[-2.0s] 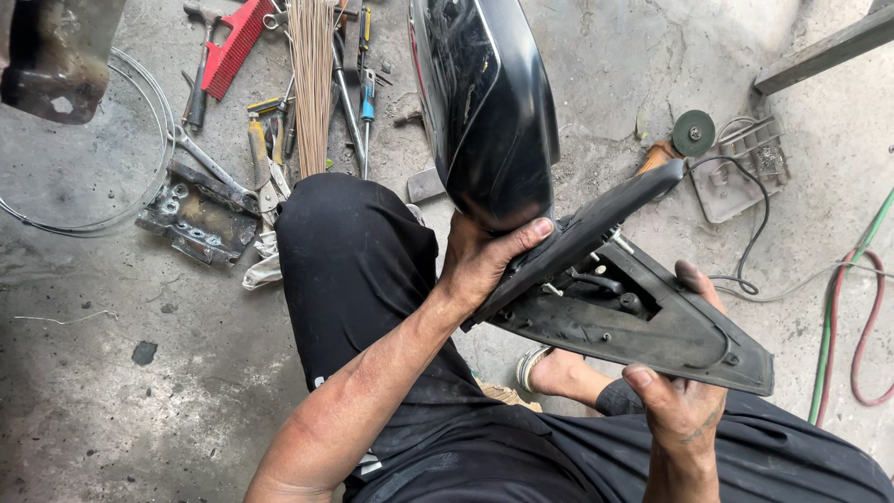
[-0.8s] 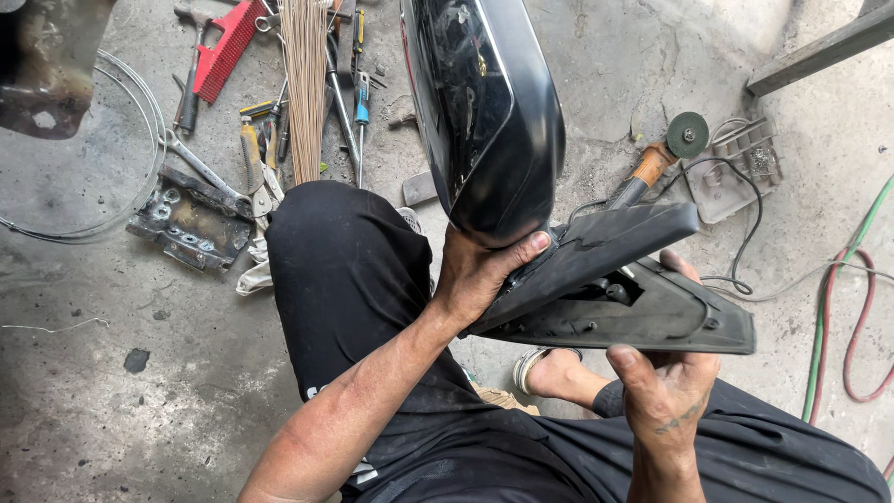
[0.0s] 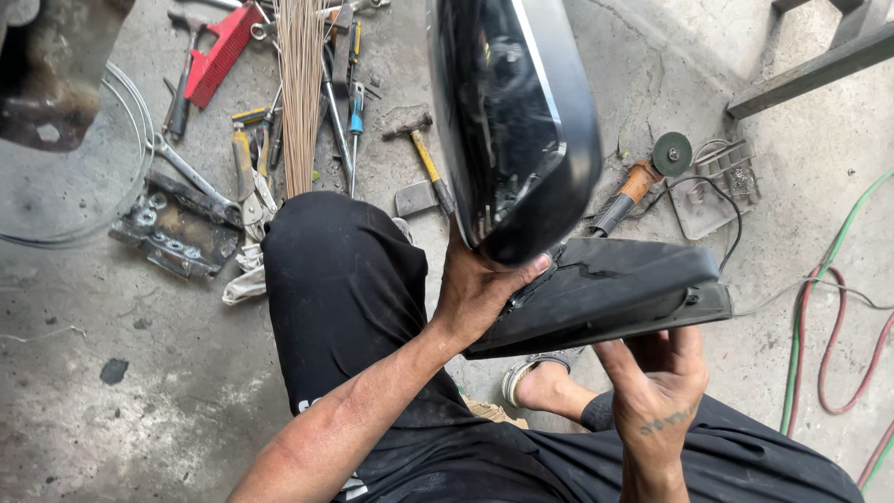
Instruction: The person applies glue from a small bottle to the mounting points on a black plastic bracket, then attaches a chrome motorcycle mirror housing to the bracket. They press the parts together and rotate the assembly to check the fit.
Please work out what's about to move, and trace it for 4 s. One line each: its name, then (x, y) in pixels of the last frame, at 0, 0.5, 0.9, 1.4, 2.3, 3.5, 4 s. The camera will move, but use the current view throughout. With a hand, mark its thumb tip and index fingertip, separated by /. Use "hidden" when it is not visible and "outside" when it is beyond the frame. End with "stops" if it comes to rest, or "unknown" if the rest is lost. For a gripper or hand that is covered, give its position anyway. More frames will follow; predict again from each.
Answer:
black and chrome side mirror housing: (517, 133) (483, 151) (479, 147) (533, 155) (518, 153) (533, 157) (540, 162)
black triangular plastic bracket: (622, 321) (563, 277) (566, 278) (569, 271) (543, 265) stops
left hand: (547, 262)/(520, 216) (511, 263)/(521, 246) (485, 260)/(509, 259) (503, 252)/(527, 247) (486, 245)/(515, 240) (499, 244)/(530, 240) (515, 252)/(535, 240)
right hand: (603, 338)/(640, 294) (569, 291)/(621, 259) (567, 285)/(627, 244) (574, 299)/(619, 227) (545, 306)/(607, 225) (534, 336)/(606, 258) (539, 345)/(603, 261)

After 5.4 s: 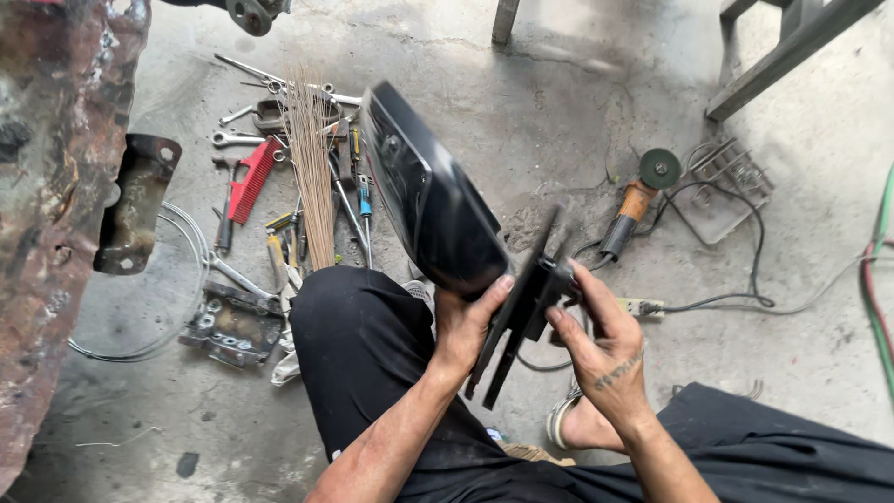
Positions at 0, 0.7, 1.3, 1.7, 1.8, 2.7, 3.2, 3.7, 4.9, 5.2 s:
black and chrome side mirror housing: (433, 196) (477, 177) (474, 194) (473, 232) (469, 228) (473, 241) (474, 242) (469, 240) (489, 255) (491, 295)
black triangular plastic bracket: (528, 300) (590, 315) (566, 311) (531, 296) (520, 286) (520, 293) (526, 298) (527, 303) (570, 323) (571, 360)
left hand: (508, 283)/(498, 274) (512, 289)/(460, 263) (520, 295)/(493, 275) (515, 300)/(525, 304) (509, 301)/(526, 307) (514, 314)/(541, 326) (517, 316)/(542, 319) (518, 315)/(541, 319) (539, 329)/(543, 344) (545, 377)/(560, 378)
right hand: (553, 314)/(571, 266) (580, 326)/(597, 286) (578, 314)/(592, 274) (554, 289)/(561, 250) (541, 293)/(558, 241) (537, 343)/(560, 260) (536, 375)/(569, 278) (547, 381)/(565, 277) (581, 341)/(603, 269) (579, 372)/(602, 297)

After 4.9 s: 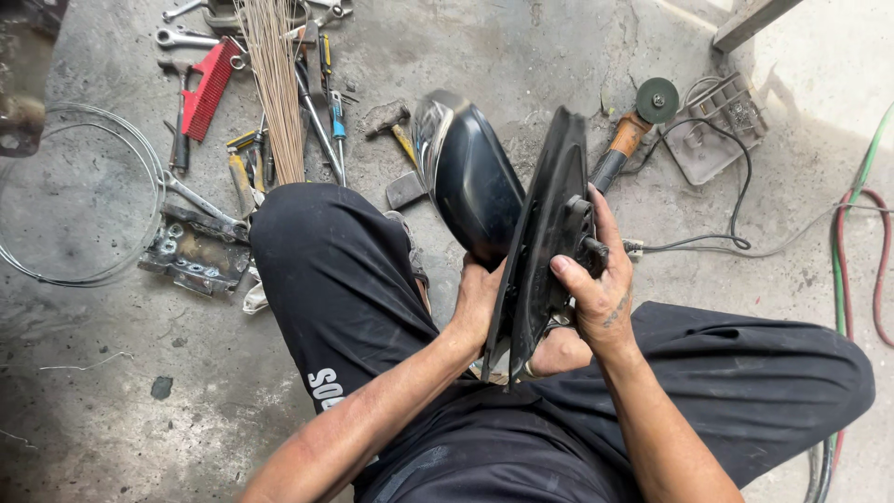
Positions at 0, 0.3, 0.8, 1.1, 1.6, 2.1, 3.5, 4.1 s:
black and chrome side mirror housing: (468, 175) (467, 217) (507, 299) (596, 287) (598, 276) (604, 282) (626, 276) (595, 269)
black triangular plastic bracket: (548, 245) (546, 282) (586, 375) (596, 414) (581, 405) (580, 417) (604, 381) (562, 390)
left hand: (515, 254)/(518, 270) (518, 302)/(533, 303) (541, 411)/(559, 368) (555, 436)/(540, 369) (545, 373)/(526, 343) (579, 435)/(585, 372) (625, 401)/(569, 297) (616, 443)/(574, 379)
right hand: (557, 262)/(588, 188) (552, 294)/(584, 217) (594, 397)/(622, 305) (609, 445)/(626, 357) (658, 458)/(660, 384) (648, 419)/(647, 382) (631, 416)/(649, 360) (606, 430)/(624, 386)

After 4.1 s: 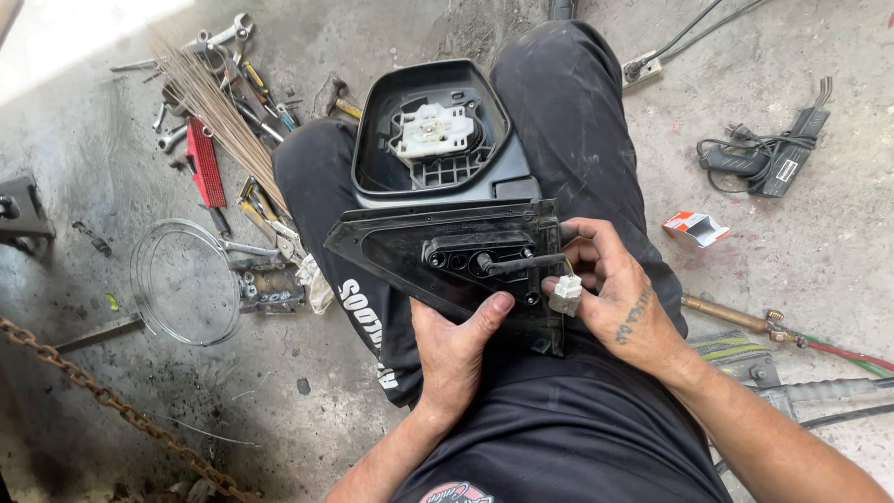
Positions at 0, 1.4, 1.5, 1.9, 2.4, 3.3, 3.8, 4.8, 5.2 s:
black and chrome side mirror housing: (433, 134) (433, 133) (433, 131) (410, 136) (366, 148) (398, 118) (374, 117) (366, 113) (367, 110)
black triangular plastic bracket: (464, 268) (465, 261) (465, 262) (467, 246) (475, 224) (647, 82) (622, 105) (599, 92) (575, 119)
left hand: (506, 297)/(468, 253) (514, 287)/(457, 242) (513, 287)/(452, 237) (505, 277)/(449, 226) (492, 275)/(462, 218) (565, 203)/(531, 102) (534, 196)/(501, 90) (525, 176)/(500, 81) (507, 184)/(492, 106)
right hand: (548, 285)/(559, 232) (547, 291)/(560, 283) (546, 294)/(553, 282) (543, 309)/(551, 233) (513, 256)/(510, 170) (635, 158)/(645, 35) (624, 170)/(627, 61) (610, 136)/(617, 56) (584, 154)/(592, 58)

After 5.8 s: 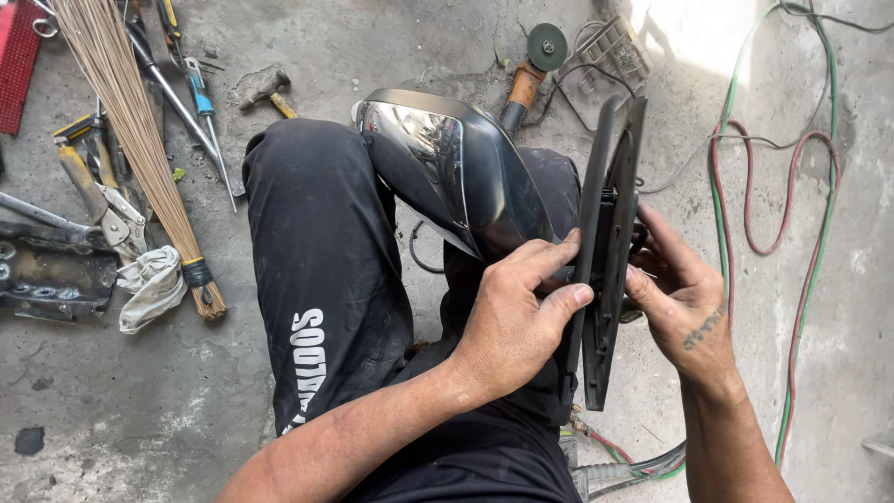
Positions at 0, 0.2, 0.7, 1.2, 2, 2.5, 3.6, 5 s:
black and chrome side mirror housing: (454, 175) (455, 173) (452, 177) (445, 177) (454, 163) (440, 212) (460, 223) (477, 241)
black triangular plastic bracket: (615, 251) (614, 255) (620, 262) (637, 262) (427, 288) (253, 335) (212, 318) (248, 298)
left hand: (589, 288)/(588, 232) (578, 297)/(576, 234) (573, 311)/(577, 252) (573, 314)/(572, 265) (375, 302)/(367, 269) (203, 333)/(219, 288) (241, 421)/(161, 309) (274, 384)/(208, 257)
right hand: (622, 272)/(642, 210) (625, 273)/(629, 213) (621, 283)/(628, 229) (620, 294)/(626, 251) (466, 365)/(484, 314) (451, 335)/(451, 285) (440, 356)/(406, 312) (436, 361)/(405, 318)

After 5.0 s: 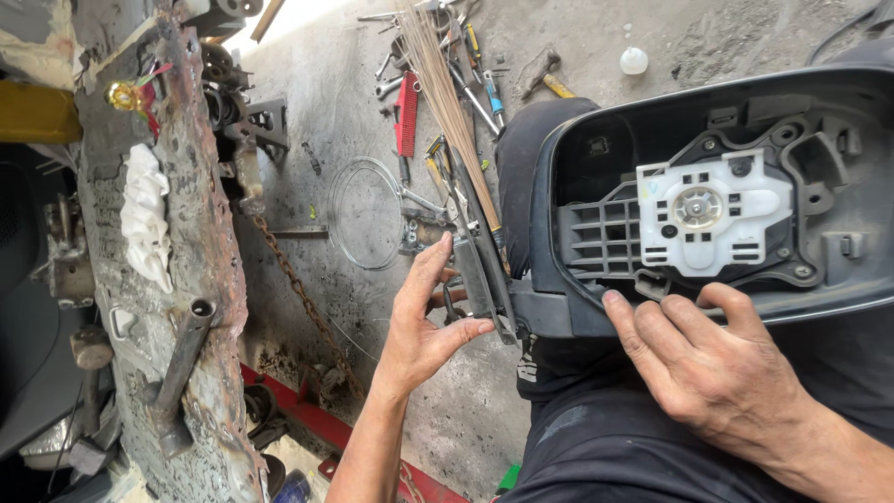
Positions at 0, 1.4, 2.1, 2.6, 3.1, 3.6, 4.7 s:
black and chrome side mirror housing: (719, 203) (723, 216) (722, 214) (693, 220) (696, 223) (691, 245) (632, 239)
black triangular plastic bracket: (475, 265) (482, 257) (482, 269) (510, 276) (546, 293) (596, 332) (573, 316)
left hand: (493, 331)/(449, 237) (488, 312)/(458, 232) (480, 285)/(468, 247) (498, 294)/(497, 270) (523, 324)/(546, 246) (546, 370)/(569, 276) (522, 381)/(548, 261)
right hand: (649, 344)/(606, 293) (653, 341)/(620, 293) (629, 351)/(625, 299) (517, 324)/(535, 225) (558, 333)/(578, 260) (625, 369)/(653, 309) (603, 334)/(622, 278)

